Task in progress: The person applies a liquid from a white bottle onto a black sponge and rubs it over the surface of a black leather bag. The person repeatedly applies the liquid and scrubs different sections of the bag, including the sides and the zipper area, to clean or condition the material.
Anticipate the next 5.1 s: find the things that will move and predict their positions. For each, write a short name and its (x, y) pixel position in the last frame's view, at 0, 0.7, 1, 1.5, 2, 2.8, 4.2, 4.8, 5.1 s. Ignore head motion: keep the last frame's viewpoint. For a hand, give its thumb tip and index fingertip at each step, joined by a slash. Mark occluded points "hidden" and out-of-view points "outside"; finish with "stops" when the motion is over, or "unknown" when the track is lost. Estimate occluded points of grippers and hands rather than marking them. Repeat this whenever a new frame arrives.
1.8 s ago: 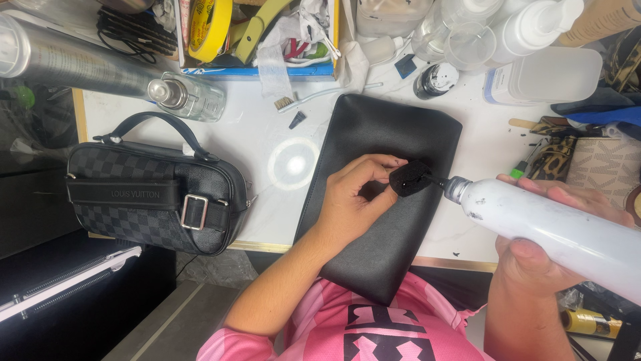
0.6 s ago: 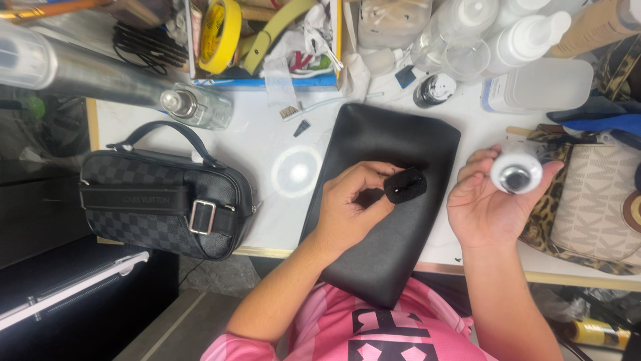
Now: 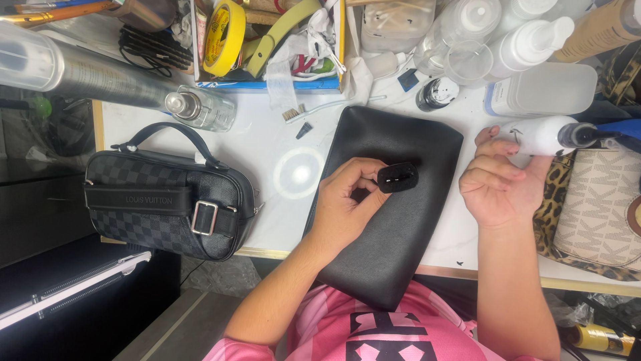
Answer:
black sponge applicator: (398, 178) (421, 176) (437, 167) (437, 159) (379, 131) (447, 156) (368, 175) (417, 188) (417, 201)
plain black leather zip pouch: (384, 204) (384, 204) (376, 204) (375, 204) (370, 196) (380, 201) (361, 209) (367, 220) (367, 220)
left hand: (393, 188)/(387, 173) (388, 190)/(372, 159) (364, 171)/(323, 121) (343, 97)/(387, 93) (329, 105)/(381, 83) (327, 104)/(383, 85) (305, 100)/(361, 101) (310, 101)/(365, 110) (309, 104)/(364, 111)
right hand: (550, 135)/(501, 142) (427, 186)/(433, 170) (438, 175)/(448, 163) (442, 168)/(451, 161) (393, 136)/(393, 121) (461, 159)/(470, 151) (382, 190)/(377, 176) (432, 201)/(429, 189) (429, 212)/(426, 201)

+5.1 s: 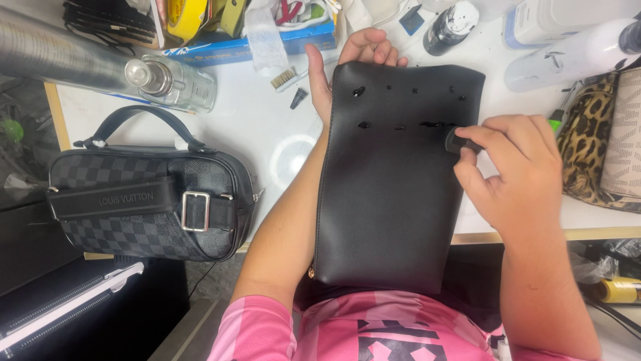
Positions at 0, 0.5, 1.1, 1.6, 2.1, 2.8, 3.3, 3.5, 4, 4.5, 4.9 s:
black sponge applicator: (455, 140) (372, 168) (452, 152) (347, 112) (344, 85) (336, 90) (331, 150) (349, 96) (352, 54) (326, 146) (338, 123)
left hand: (307, 45)/(376, 41) (302, 49)/(371, 40) (305, 46)/(375, 33) (301, 44)/(374, 22) (298, 44)/(374, 19) (292, 38)/(370, 15) (296, 45)/(377, 19) (294, 41)/(377, 16) (292, 45)/(374, 20) (297, 46)/(379, 23) (296, 44)/(375, 19)
right hand: (470, 152)/(468, 136) (390, 174)/(384, 156) (459, 162)/(464, 148) (366, 128)/(358, 109) (362, 99)/(354, 78) (355, 100)/(338, 81) (338, 158)/(327, 141) (365, 108)/(357, 89) (356, 68)/(354, 46) (338, 160)/(325, 141) (353, 140)/(344, 117)

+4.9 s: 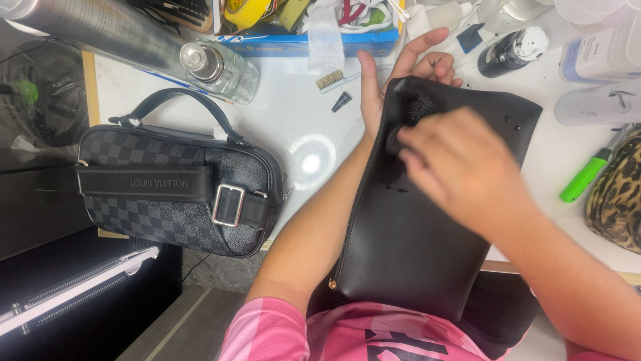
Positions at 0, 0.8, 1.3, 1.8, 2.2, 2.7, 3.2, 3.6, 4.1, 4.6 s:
black sponge applicator: (399, 140) (388, 211) (434, 86) (436, 81) (466, 83) (461, 94) (483, 118) (551, 146) (537, 147) (462, 115)
plain black leather zip pouch: (433, 199) (430, 194) (430, 196) (440, 196) (439, 211) (433, 212) stops
left hand: (355, 52)/(444, 38) (361, 49)/(445, 42) (394, 71)/(465, 23) (403, 87)/(464, 14) (409, 56)/(466, 52) (403, 69)/(433, 95) (407, 113)/(420, 119) (413, 114)/(418, 119) (413, 114)/(432, 116) (403, 118)/(425, 119)
right hand: (410, 160)/(408, 136) (399, 217)/(395, 201) (441, 99)/(451, 84) (439, 93)/(456, 79) (460, 87)/(478, 75) (458, 95)/(477, 83) (481, 120)/(505, 113) (544, 147)/(567, 144) (530, 148)/(550, 143) (459, 120)/(475, 116)

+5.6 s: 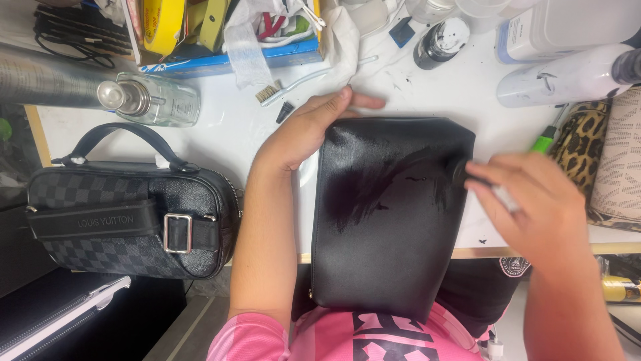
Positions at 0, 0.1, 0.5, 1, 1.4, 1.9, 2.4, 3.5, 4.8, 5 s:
black sponge applicator: (463, 173) (475, 143) (415, 170) (387, 162) (438, 94) (407, 119) (334, 168) (316, 189) (330, 194) (392, 113)
plain black leather zip pouch: (388, 211) (390, 207) (382, 181) (385, 183) (386, 182) (382, 183) (386, 182) (385, 181) (388, 186) (380, 189)
left hand: (347, 87)/(379, 106) (340, 77)/(375, 94) (294, 54)/(351, 56) (326, 70)/(366, 65) (330, 67)/(358, 76) (327, 70)/(355, 80) (328, 67)/(356, 77) (313, 64)/(362, 52) (304, 54)/(368, 63) (322, 66)/(368, 72)
right hand: (470, 186)/(474, 168) (473, 153)/(484, 137) (421, 186)/(419, 168) (392, 179)/(391, 162) (435, 103)/(442, 85) (408, 135)/(412, 121) (347, 183)/(341, 165) (328, 201)/(322, 186) (339, 213)/(328, 191) (391, 131)/(399, 114)

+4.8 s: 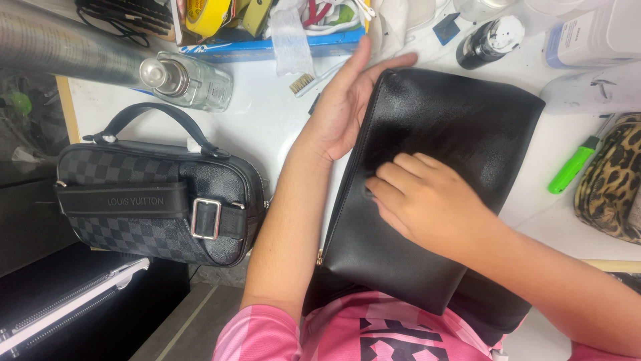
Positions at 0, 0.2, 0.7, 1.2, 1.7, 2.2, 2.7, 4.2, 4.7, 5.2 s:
black sponge applicator: (370, 189) (453, 109) (430, 55) (509, 75) (491, 136) (485, 142) (527, 176) (470, 131) (457, 179) (512, 191)
plain black leather zip pouch: (429, 186) (418, 188) (416, 191) (420, 187) (414, 173) (414, 173) (417, 174) (414, 176) (414, 182) (427, 188)
left hand: (360, 40)/(420, 56) (375, 54)/(419, 65) (382, 72)/(410, 69) (381, 75)/(418, 71) (364, 58)/(404, 47) (371, 50)/(404, 43) (374, 50)/(400, 47) (346, 40)/(388, 49) (364, 68)/(365, 74) (520, 230)/(516, 186)
right hand: (377, 209)/(369, 185) (449, 128)/(463, 111) (424, 53)/(435, 36) (502, 68)/(520, 53) (484, 148)/(505, 124) (477, 163)/(488, 143) (533, 189)/(542, 171) (463, 149)/(469, 133) (470, 195)/(488, 175) (518, 195)/(546, 178)

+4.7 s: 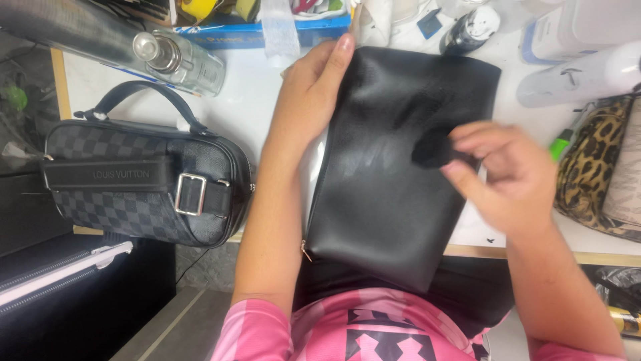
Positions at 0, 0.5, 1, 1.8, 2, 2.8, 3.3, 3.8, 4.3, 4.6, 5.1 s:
white squeeze bottle with black nozzle: (581, 77) (581, 77) (581, 77) (566, 88) (566, 110) (572, 140) (569, 150) (576, 145) stops
black sponge applicator: (435, 149) (484, 157) (473, 175) (454, 176) (458, 178) (453, 174) (449, 173) (448, 173) (443, 174) stops
left hand: (347, 42)/(351, 56) (490, 189)/(484, 146) (477, 184)/(468, 164) (450, 186)/(443, 169) (451, 187)/(442, 172) (443, 184)/(436, 172) (440, 181)/(432, 170) (438, 182)/(432, 171) (434, 183)/(427, 172) stops
right hand: (447, 165)/(462, 143) (492, 166)/(516, 148) outside/(577, 124) (637, 108)/(568, 90) (630, 135)/(579, 92) (636, 176)/(638, 105) (634, 194)/(636, 114) outside/(610, 128) outside/(613, 123) outside/(607, 125) (640, 176)/(613, 124)

